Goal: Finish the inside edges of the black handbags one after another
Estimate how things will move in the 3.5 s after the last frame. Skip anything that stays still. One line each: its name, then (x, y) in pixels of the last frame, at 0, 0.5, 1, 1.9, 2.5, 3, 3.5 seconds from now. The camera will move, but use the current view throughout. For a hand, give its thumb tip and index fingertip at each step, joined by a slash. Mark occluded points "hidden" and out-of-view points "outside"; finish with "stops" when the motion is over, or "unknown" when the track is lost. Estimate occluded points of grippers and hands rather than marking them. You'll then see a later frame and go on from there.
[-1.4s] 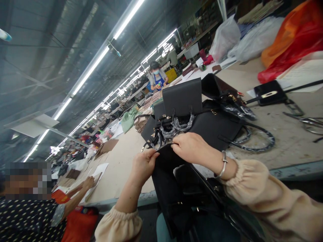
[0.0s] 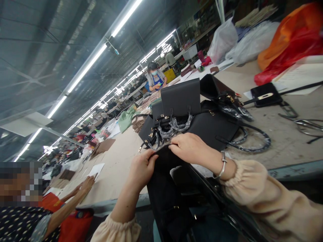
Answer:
left hand: (156, 156)/(157, 160) (151, 158)/(152, 162) (150, 161)/(152, 162) (150, 161)/(155, 148) (148, 160)/(155, 149) (149, 159)/(153, 149) (149, 160)/(154, 152)

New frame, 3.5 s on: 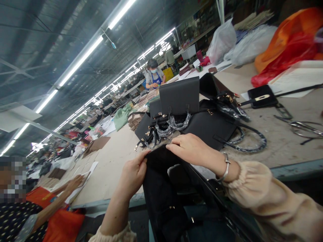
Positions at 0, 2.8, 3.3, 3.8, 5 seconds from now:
black handbag with wrapped handles: (175, 193) hidden (227, 205) (225, 207) (214, 207)

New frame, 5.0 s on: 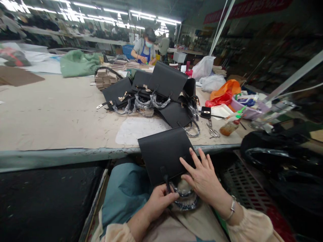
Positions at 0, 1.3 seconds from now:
left hand: (180, 196)/(180, 198) (176, 191)/(179, 192)
right hand: (183, 180)/(177, 164) (171, 187)/(163, 166)

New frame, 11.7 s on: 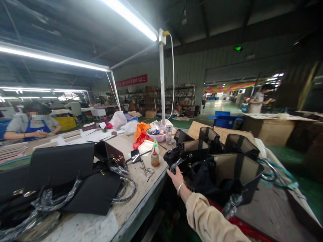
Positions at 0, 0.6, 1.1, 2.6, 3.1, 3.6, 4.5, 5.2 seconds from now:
black handbag with wrapped handles: (188, 156) (180, 151) outside hidden outside outside outside outside
white plastic card: hidden (176, 171) outside hidden hidden outside hidden outside
right hand: (168, 170)/(172, 166) (173, 142)/(171, 141) (151, 170)/(134, 177) unknown

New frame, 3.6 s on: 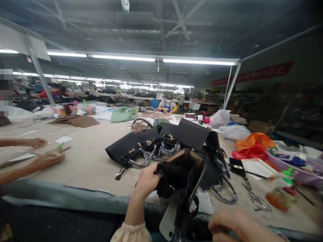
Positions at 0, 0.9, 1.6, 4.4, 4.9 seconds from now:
black handbag with wrapped handles: (182, 178) (181, 184) (185, 185) hidden hidden
white plastic card: (169, 219) (162, 210) (164, 207) hidden hidden
left hand: (159, 173)/(163, 170) (165, 171)/(170, 165) (169, 169)/(172, 163) unknown

